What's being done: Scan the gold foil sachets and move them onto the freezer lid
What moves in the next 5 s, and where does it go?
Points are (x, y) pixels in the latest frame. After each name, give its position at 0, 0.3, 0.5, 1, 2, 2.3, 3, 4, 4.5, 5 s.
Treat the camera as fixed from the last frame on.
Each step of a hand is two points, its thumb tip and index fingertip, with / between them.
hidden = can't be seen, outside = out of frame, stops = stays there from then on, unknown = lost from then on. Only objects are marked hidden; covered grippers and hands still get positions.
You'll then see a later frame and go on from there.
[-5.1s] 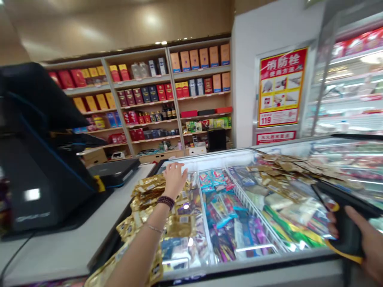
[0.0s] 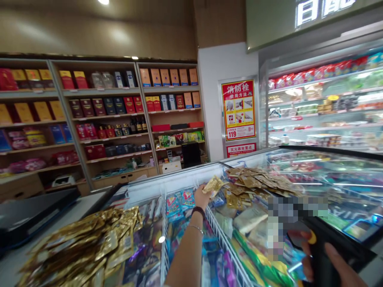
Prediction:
black and yellow barcode scanner: hidden (315, 258) (276, 255) (177, 269) hidden hidden hidden (325, 263) (317, 255) (318, 258)
gold foil sachet: (214, 187) (202, 208) (180, 218) (165, 218) (129, 211) (72, 225) hidden hidden hidden hidden
gold foil sachet: hidden hidden hidden hidden hidden hidden hidden hidden (227, 199) (208, 197)
left hand: (212, 191)/(210, 189) (199, 208)/(195, 209) (172, 215)/(173, 216) (152, 214)/(159, 214) (119, 218)/(121, 209) (56, 235)/(71, 220) (149, 197)/(152, 190) (232, 199)/(234, 205) (232, 205)/(217, 198) (203, 206)/(205, 201)

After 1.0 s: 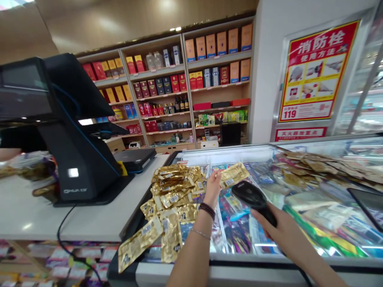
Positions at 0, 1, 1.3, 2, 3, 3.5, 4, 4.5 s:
black and yellow barcode scanner: (256, 203) hidden hidden hidden outside outside outside (316, 211)
gold foil sachet: (232, 175) (202, 166) (169, 166) hidden hidden hidden hidden hidden
gold foil sachet: hidden hidden hidden hidden hidden (286, 176) (265, 170) (234, 171)
left hand: (224, 170)/(225, 172) (197, 168)/(196, 163) (163, 169)/(167, 164) (215, 159)/(215, 155) (294, 177)/(294, 182) (292, 182)/(272, 173) (259, 176)/(260, 173) (230, 172)/(226, 174)

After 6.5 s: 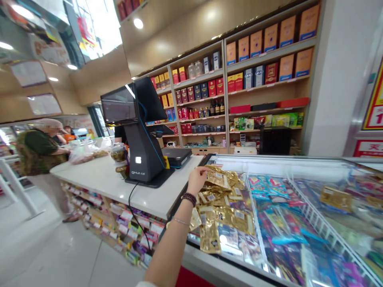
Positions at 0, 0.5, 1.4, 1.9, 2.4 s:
gold foil sachet: (217, 179) (213, 194) hidden hidden hidden
gold foil sachet: (335, 199) (335, 199) (333, 191) (319, 193) (287, 187)
left hand: (205, 173)/(210, 171) (203, 188)/(203, 183) (339, 198)/(320, 191) (314, 195)/(309, 194) (282, 182)/(277, 184)

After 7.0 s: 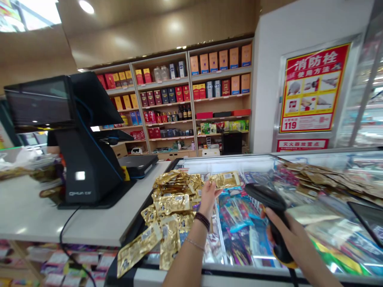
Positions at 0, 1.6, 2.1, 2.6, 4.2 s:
gold foil sachet: (224, 180) (174, 171) stops
left hand: (217, 180)/(213, 187) (166, 172)/(166, 167) (168, 169)/(165, 165) (262, 172)/(260, 168) (225, 178)/(225, 181)

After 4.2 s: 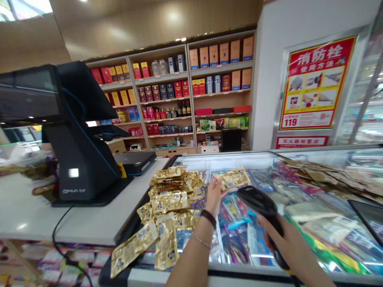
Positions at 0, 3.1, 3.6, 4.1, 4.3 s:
black and yellow barcode scanner: (266, 217) hidden outside (362, 240) (313, 220)
gold foil sachet: hidden hidden (275, 191) (254, 187) (245, 185)
gold foil sachet: hidden hidden (292, 191) (275, 193) (275, 193)
left hand: (224, 177)/(224, 179) (311, 181)/(322, 183) (277, 203)/(278, 195) unknown

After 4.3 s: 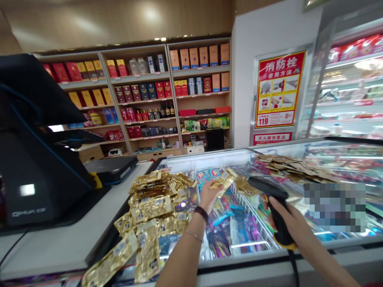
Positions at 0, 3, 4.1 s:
black and yellow barcode scanner: (276, 206) (336, 217) (257, 206)
gold foil sachet: (247, 187) hidden (220, 180)
right hand: (267, 196)/(266, 207) (334, 203)/(326, 210) (249, 201)/(253, 214)

